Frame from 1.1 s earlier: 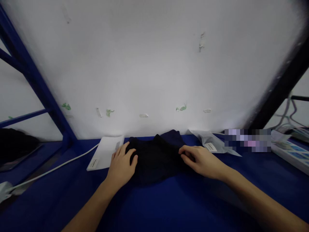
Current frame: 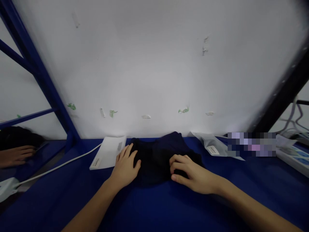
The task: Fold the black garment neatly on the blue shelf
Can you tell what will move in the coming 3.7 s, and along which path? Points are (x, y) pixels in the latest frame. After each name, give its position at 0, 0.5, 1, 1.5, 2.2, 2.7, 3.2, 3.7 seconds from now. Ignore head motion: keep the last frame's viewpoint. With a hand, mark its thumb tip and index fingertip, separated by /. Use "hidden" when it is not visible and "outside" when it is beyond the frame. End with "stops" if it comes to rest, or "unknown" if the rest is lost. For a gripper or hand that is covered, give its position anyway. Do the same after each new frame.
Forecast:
left hand: (138, 160)/(137, 151) (138, 159)/(136, 148) (137, 153)/(140, 169) (138, 161)/(133, 157) (142, 153)/(135, 139) (147, 167)/(149, 143) (148, 164)/(151, 148) (142, 156)/(145, 148)
right hand: (171, 178)/(173, 179) (171, 177)/(172, 180) (172, 176)/(167, 167) (169, 181)/(162, 173) (170, 186)/(157, 166) (168, 187)/(153, 165) (168, 181)/(153, 164) (169, 177)/(155, 158)

